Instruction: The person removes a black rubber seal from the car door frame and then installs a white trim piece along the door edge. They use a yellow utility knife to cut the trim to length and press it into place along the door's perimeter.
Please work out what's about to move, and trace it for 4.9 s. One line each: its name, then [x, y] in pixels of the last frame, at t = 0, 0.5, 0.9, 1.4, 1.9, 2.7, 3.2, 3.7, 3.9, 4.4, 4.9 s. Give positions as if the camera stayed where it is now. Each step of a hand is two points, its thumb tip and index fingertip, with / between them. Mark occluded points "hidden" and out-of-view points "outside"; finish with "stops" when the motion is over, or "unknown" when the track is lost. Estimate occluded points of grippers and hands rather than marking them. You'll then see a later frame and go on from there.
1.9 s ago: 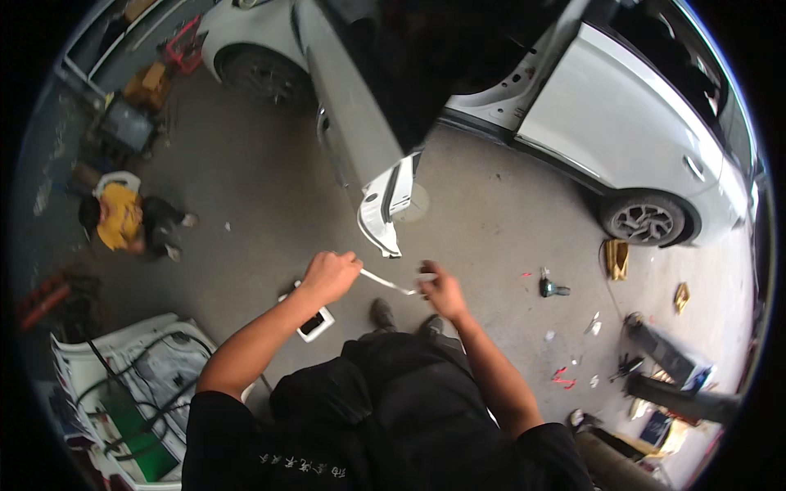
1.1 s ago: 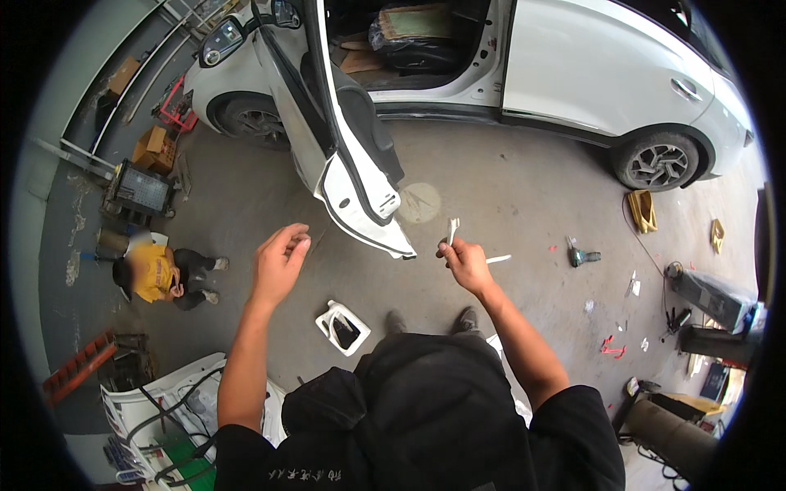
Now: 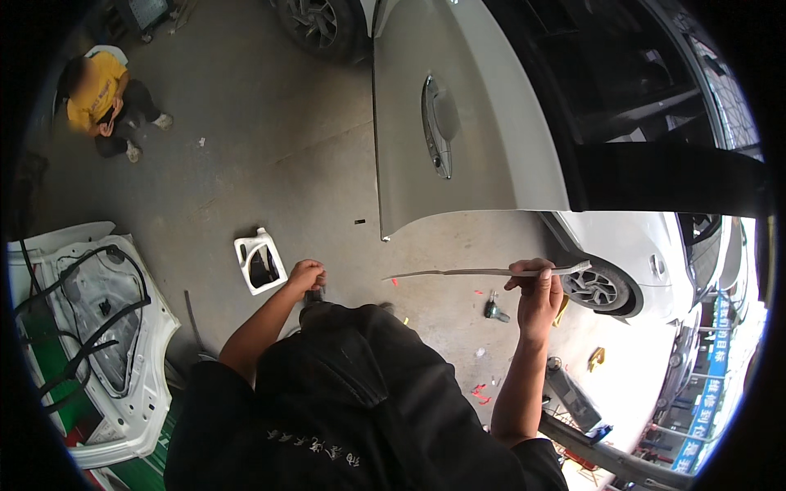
white door edge trim strip: [479, 271] [493, 261] [493, 298] [414, 273] [445, 245] [476, 233] [486, 224] [500, 215] [503, 240] [497, 234] [497, 214]
left hand: [322, 267]/[324, 267] [329, 252]/[331, 253] [357, 246]/[371, 265] [338, 195]/[343, 206] [445, 220]/[439, 226] [511, 215]/[510, 201] [520, 216]/[519, 208] [518, 210]/[516, 202] [518, 208]/[516, 202] [498, 210]/[503, 195] [485, 223]/[483, 215]
right hand: [549, 269]/[527, 263] [528, 259]/[509, 256] [580, 309]/[560, 301] [493, 309]/[486, 306] [403, 273]/[408, 263] [448, 228]/[451, 234] [446, 234]/[449, 239] [483, 228]/[483, 226] [532, 211]/[525, 210] [530, 199]/[519, 209] [534, 209]/[516, 216]

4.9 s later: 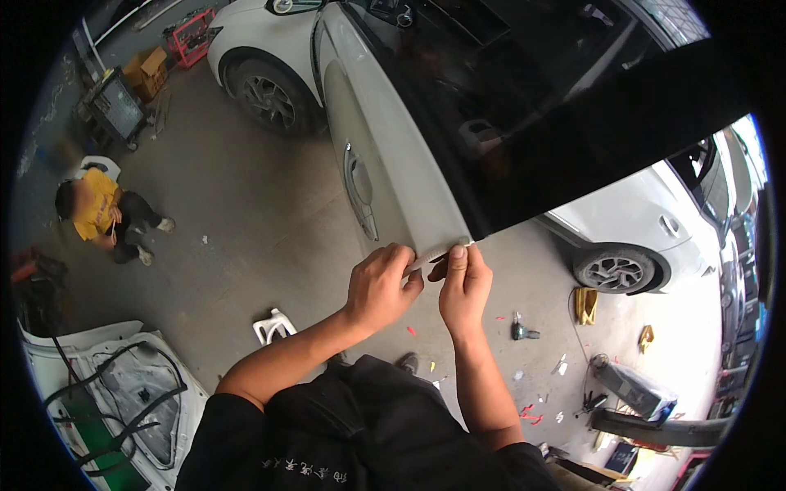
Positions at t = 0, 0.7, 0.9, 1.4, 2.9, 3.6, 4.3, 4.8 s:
white door edge trim strip: [420, 261] [426, 261] [430, 258] [430, 258] [384, 254] [356, 269] [354, 270] [429, 292]
left hand: [416, 272]/[407, 266] [425, 266]/[409, 263] [429, 266]/[413, 261] [429, 264]/[413, 259] [377, 272]/[370, 264] [367, 276]/[352, 277] [365, 282]/[355, 281] [370, 298]/[371, 290]
right hand: [454, 245]/[442, 256] [461, 247]/[450, 251] [454, 246]/[446, 250] [437, 254]/[436, 255] [388, 269]/[399, 269] [363, 287]/[371, 283] [366, 287]/[371, 284] [389, 295]/[390, 278]

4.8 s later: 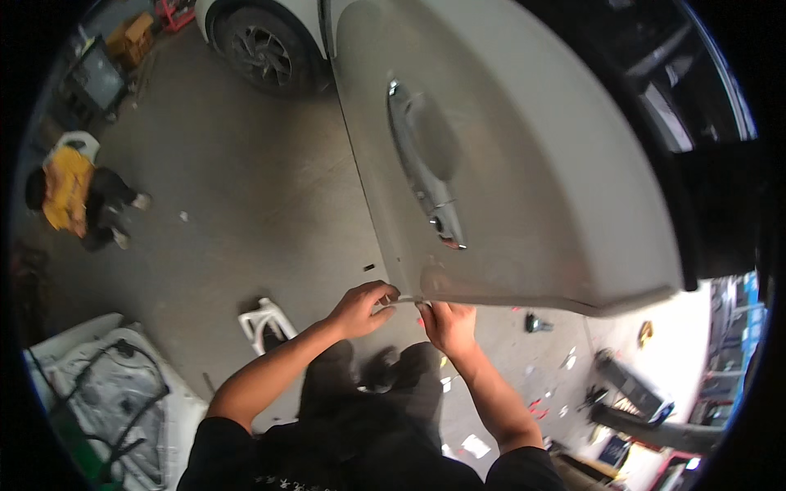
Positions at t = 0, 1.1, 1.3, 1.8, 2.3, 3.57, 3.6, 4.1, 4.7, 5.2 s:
white door edge trim strip: [479, 303] [467, 292] [464, 292] [471, 295] [467, 290] [464, 293] [464, 292] [473, 289] [458, 270] [450, 268]
left hand: [394, 309]/[395, 297] [425, 313]/[417, 298] [427, 312]/[420, 302] [431, 305]/[418, 296] [431, 305]/[420, 299] [430, 314]/[431, 313] [429, 315]/[430, 314] [428, 314]/[436, 310] [431, 318]/[446, 296] [426, 316]/[445, 294]
right hand: [422, 306]/[427, 285] [430, 298]/[441, 299] [430, 298]/[440, 297] [445, 296]/[444, 293] [437, 298]/[440, 294] [438, 323]/[444, 326] [437, 323]/[444, 326] [442, 320]/[443, 316] [397, 400]/[396, 397] [385, 381]/[385, 379]

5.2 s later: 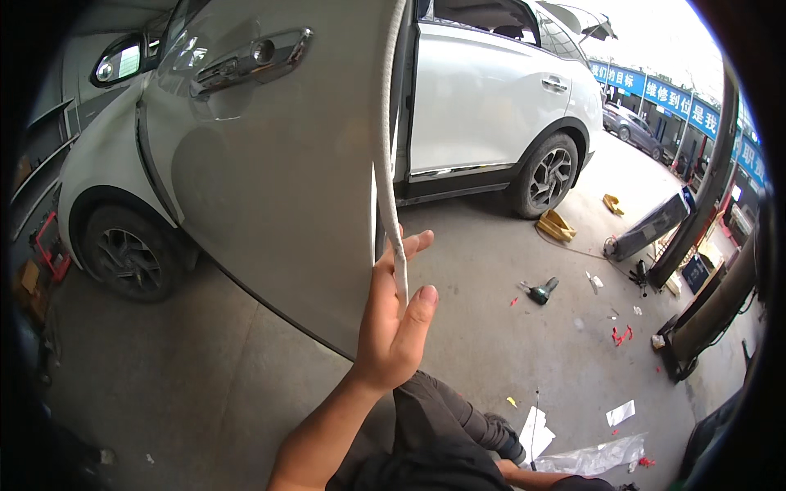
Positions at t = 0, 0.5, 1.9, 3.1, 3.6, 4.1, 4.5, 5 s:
white door edge trim strip: [384, 190] [368, 197] [411, 182] [375, 150] [366, 138] [359, 134] [344, 136] [351, 132]
small blue-handled screwdriver: hidden hidden [501, 337] [444, 272] [441, 255] [446, 267] [441, 267] [445, 283]
left hand: [428, 292]/[416, 235] [424, 290]/[413, 238] [405, 257]/[503, 236] [427, 234]/[461, 248] [430, 229]/[465, 244] [421, 224]/[441, 243] [407, 226]/[430, 248] [411, 227]/[427, 243]
right hand: [483, 472]/[480, 471] [467, 463]/[465, 461] [496, 359]/[500, 322] [440, 316]/[453, 279] [453, 306]/[458, 269] [459, 307]/[459, 276] [447, 308]/[455, 272] [453, 302]/[446, 274]

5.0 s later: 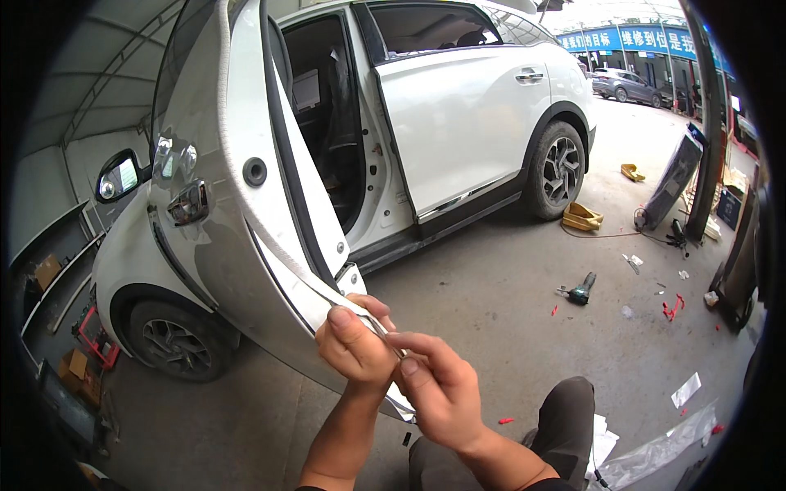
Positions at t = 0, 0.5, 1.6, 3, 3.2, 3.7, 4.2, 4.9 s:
white door edge trim strip: [270, 241] [275, 237] [307, 243] [364, 207] [367, 203] [378, 200] [372, 211] [380, 211]
small blue-handled screwdriver: [395, 347] [393, 352] [343, 293] [367, 317] [370, 307] [372, 312] hidden hidden
left hand: [331, 312]/[374, 313] [324, 312]/[379, 316] [335, 348]/[385, 348] [385, 368]/[378, 386] [383, 362]/[377, 385] [400, 381]/[391, 402] [396, 379]/[386, 403] [395, 379]/[383, 400]
right hand: [408, 363]/[394, 339] [407, 365]/[397, 340] [325, 309]/[334, 311] [340, 324]/[349, 309] [345, 321]/[353, 308] [350, 327]/[360, 317] [344, 321]/[346, 316] [350, 323]/[343, 310]

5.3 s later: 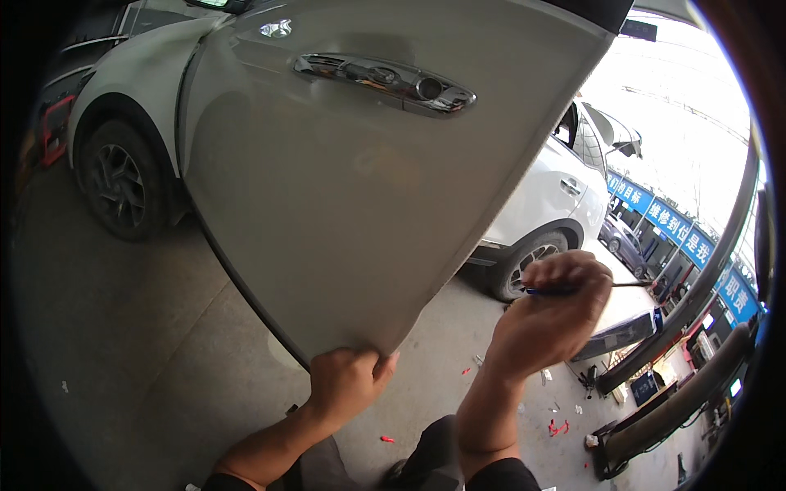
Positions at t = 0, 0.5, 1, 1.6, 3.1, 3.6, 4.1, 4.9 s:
white door edge trim strip: [488, 223] [508, 220] [500, 219] [497, 216] [423, 235] [374, 216] [438, 238] [384, 275]
small blue-handled screwdriver: [587, 287] [554, 282] [534, 260] hidden [489, 316] [495, 341] [441, 314] [420, 353]
left hand: [393, 356]/[372, 369] [396, 352]/[381, 364] [395, 352]/[378, 367] [392, 352]/[376, 364] [385, 353]/[365, 368] [364, 368]/[340, 370] [377, 384]/[355, 387] [364, 396]/[348, 402]
right hand: [607, 280]/[574, 275] [583, 305]/[553, 299] [549, 249]/[523, 255] [624, 155]/[606, 150] [469, 295]/[464, 298] [489, 318]/[477, 311] [453, 314]/[441, 313] [409, 345]/[397, 349]

